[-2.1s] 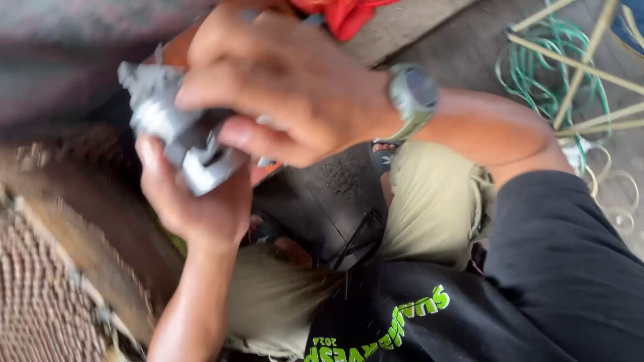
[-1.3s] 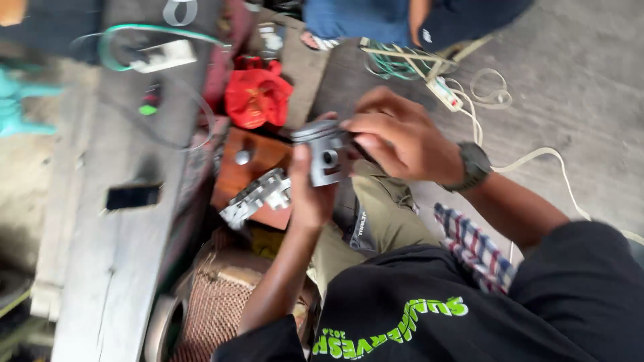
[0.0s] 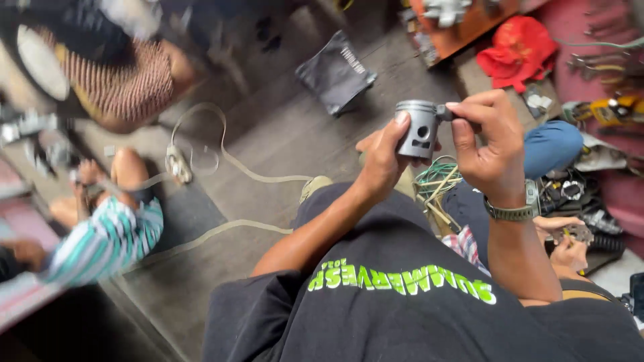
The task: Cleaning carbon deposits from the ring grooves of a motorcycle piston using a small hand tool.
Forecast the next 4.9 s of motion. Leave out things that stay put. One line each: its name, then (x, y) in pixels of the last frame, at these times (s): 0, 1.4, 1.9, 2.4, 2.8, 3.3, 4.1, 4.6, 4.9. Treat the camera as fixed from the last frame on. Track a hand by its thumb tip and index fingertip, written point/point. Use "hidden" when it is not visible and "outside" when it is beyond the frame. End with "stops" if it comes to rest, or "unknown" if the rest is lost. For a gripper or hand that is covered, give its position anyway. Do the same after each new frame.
silver motorcycle piston: (417, 129) (199, 348) outside outside outside outside outside outside outside
small dark flat hand tool: (451, 113) outside outside outside outside outside outside outside outside
left hand: (404, 115)/(430, 137) (179, 347)/(212, 331) outside outside outside outside outside outside outside
right hand: (455, 117)/(447, 107) outside outside outside outside outside outside outside outside

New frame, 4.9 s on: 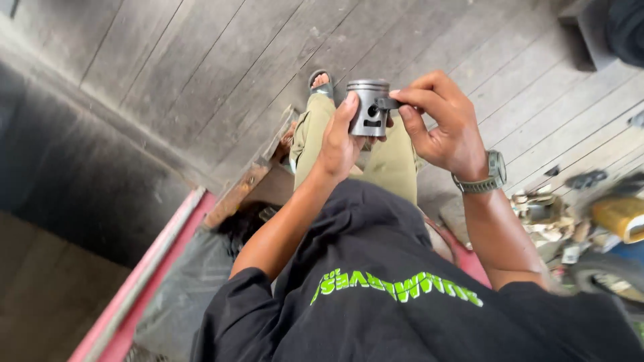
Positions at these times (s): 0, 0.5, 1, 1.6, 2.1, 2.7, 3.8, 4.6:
silver motorcycle piston: (368, 109) (401, 126) (348, 190) (336, 205) (319, 223) (313, 229) (307, 235) (310, 224)
small dark flat hand tool: (396, 103) (406, 140) (355, 215) (346, 225) (330, 244) (325, 246) (312, 256) (317, 248)
left hand: (350, 94)/(384, 105) (398, 116)/(404, 129) (345, 183)/(356, 192) (335, 200)/(348, 203) (317, 220)/(333, 219) (310, 231)/(329, 220) (302, 236)/(322, 228) (306, 225)/(326, 214)
right hand: (405, 103)/(394, 95) (411, 143)/(408, 134) (355, 216)/(355, 210) (347, 228)/(348, 221) (327, 244)/(331, 241) (323, 245)/(324, 244) (311, 258)/(312, 254) (316, 249)/(316, 246)

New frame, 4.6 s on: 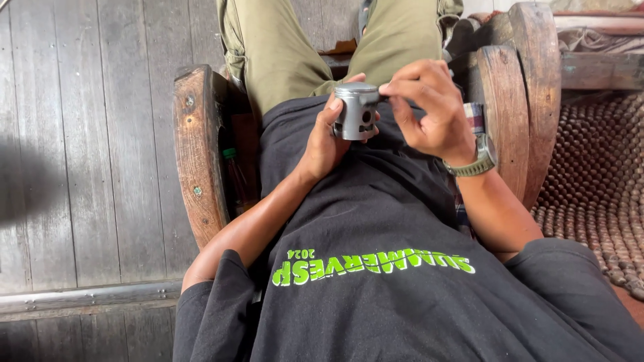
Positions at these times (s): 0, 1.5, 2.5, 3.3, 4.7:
small dark flat hand tool: (390, 92) (380, 104) (378, 103) (377, 107) (393, 90)
right hand: (391, 95)/(384, 89) (378, 105)/(372, 101) (382, 103)/(373, 100) (377, 108)/(369, 105) (395, 91)/(385, 88)

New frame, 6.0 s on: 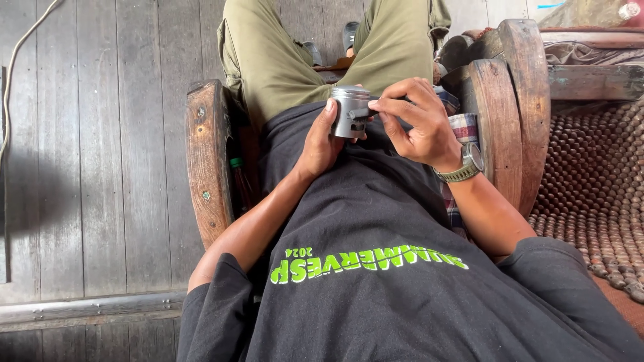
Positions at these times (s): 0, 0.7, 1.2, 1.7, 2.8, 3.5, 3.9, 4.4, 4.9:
small dark flat hand tool: (380, 108) (390, 99) (380, 106) (379, 106) (376, 111) (378, 106) (378, 106) (388, 96) (389, 96)
right hand: (381, 110)/(373, 108) (389, 101)/(381, 97) (381, 107)/(373, 104) (382, 107)/(373, 105) (377, 110)/(369, 108) (387, 106)/(371, 102) (386, 106)/(373, 101) (393, 97)/(380, 93) (394, 97)/(380, 96)

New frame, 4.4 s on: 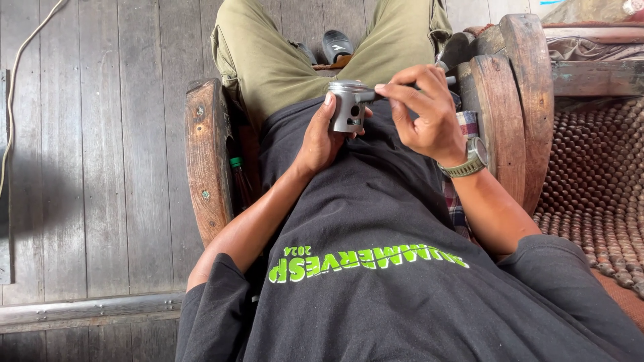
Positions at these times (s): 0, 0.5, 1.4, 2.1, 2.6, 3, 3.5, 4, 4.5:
small dark flat hand tool: (387, 94) (388, 93) (377, 107) (388, 96) (383, 103) (382, 103) (387, 97) (382, 103) (386, 96)
left hand: (329, 95)/(362, 92) (330, 95)/(363, 105) (328, 94)/(363, 96) (330, 94)/(362, 89) (329, 93)/(361, 104) (333, 99)/(361, 90) (333, 101)/(361, 88) (334, 98)/(364, 96) (334, 100)/(361, 93)
right hand: (393, 94)/(379, 90) (393, 94)/(379, 93) (385, 104)/(370, 101) (394, 97)/(379, 92) (387, 102)/(374, 103) (391, 100)/(374, 99) (394, 99)/(375, 95) (391, 104)/(370, 101) (398, 95)/(375, 91)

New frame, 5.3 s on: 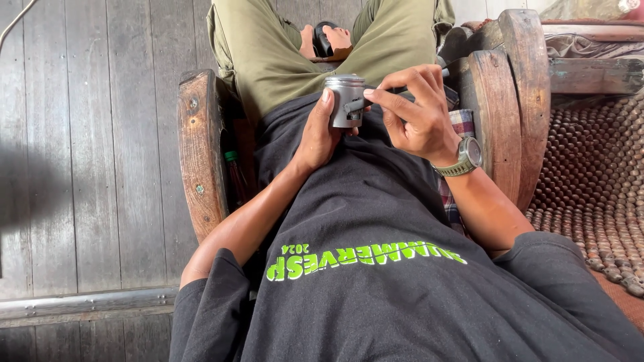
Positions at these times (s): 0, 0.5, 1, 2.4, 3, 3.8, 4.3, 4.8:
small dark flat hand tool: (377, 98) (384, 91) (387, 88) (391, 85) (378, 98) (381, 96) (388, 88) (376, 101)
right hand: (388, 97)/(368, 93) (391, 95)/(373, 85) (395, 90)/(377, 83) (397, 86)/(380, 79) (389, 94)/(368, 93) (391, 97)/(370, 90) (397, 91)/(377, 83) (385, 98)/(365, 96)

